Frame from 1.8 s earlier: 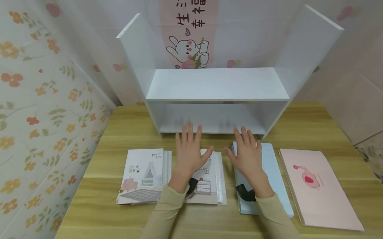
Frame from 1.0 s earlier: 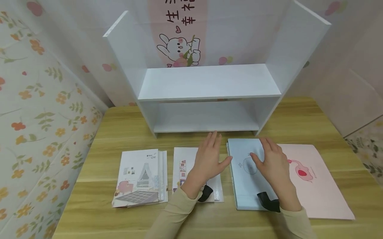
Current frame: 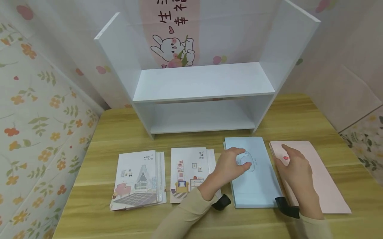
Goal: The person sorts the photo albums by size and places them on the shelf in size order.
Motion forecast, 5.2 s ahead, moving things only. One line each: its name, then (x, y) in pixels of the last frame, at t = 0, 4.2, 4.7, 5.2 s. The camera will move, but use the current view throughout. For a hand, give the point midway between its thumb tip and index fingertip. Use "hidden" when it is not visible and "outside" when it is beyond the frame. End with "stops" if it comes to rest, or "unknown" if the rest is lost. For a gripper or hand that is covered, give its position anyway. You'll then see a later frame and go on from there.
pink elephant album stack: (314, 175) (333, 180) (332, 177) (321, 173)
left hand: (251, 158) (304, 183) (299, 180) (288, 174)

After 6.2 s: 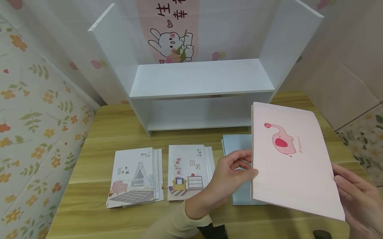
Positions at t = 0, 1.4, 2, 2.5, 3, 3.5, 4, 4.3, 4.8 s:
pink elephant album stack: (292, 157) (255, 123) (248, 100) (246, 90) (244, 87) (242, 85) (243, 84) (243, 82) (243, 79)
left hand: (259, 163) (222, 135) (219, 111) (220, 99) (218, 94) (220, 103) (223, 102) (225, 101) (227, 99)
right hand: (338, 171) (297, 132) (284, 105) (281, 96) (278, 93) (276, 103) (277, 100) (279, 99) (280, 96)

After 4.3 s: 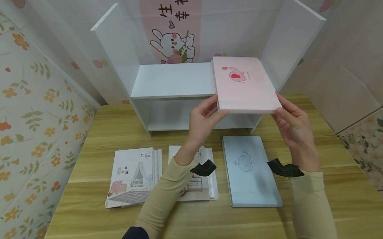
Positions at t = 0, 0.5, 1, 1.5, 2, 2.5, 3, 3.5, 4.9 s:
left hand: (226, 103) (228, 101) (227, 99) (227, 100) (224, 118) (222, 135) (223, 145) (227, 160) (230, 169)
right hand: (280, 101) (281, 98) (280, 97) (280, 98) (281, 110) (277, 127) (276, 142) (272, 157) (274, 167)

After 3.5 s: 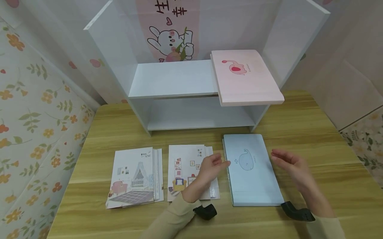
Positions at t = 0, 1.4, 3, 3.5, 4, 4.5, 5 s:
blue whale album stack: (252, 169) (250, 170) (250, 170) (242, 168) (228, 167) (210, 168) (200, 170)
left hand: (227, 159) (231, 168) (226, 162) (216, 161) (201, 159) (185, 163) (176, 168)
right hand: (274, 155) (276, 165) (280, 166) (271, 161) (257, 161) (239, 164) (228, 165)

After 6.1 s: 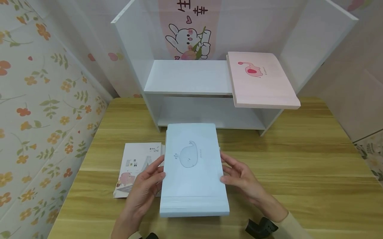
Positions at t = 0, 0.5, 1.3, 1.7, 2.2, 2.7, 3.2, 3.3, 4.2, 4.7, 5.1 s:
blue whale album stack: (193, 168) (191, 165) (190, 159) (189, 155) (188, 142) (187, 130) (186, 122) (186, 120) (185, 114) (186, 107) (185, 100)
left hand: (166, 165) (162, 162) (159, 157) (155, 154) (155, 142) (154, 129) (153, 122) (154, 121) (154, 119) (154, 125) (159, 119)
right hand: (220, 165) (220, 161) (222, 155) (223, 152) (224, 142) (223, 131) (221, 123) (220, 122) (221, 126) (219, 125) (218, 120)

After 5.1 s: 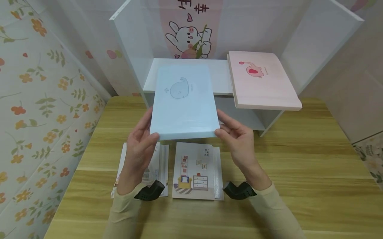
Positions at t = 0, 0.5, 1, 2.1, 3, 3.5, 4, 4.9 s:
blue whale album stack: (184, 100) (183, 91) (183, 83) (184, 77) stops
left hand: (158, 119) (159, 109) (157, 101) (156, 101) (160, 131) (161, 139) (161, 146) (163, 154)
right hand: (219, 121) (217, 112) (212, 108) (212, 106) (219, 132) (221, 141) (221, 148) (225, 158)

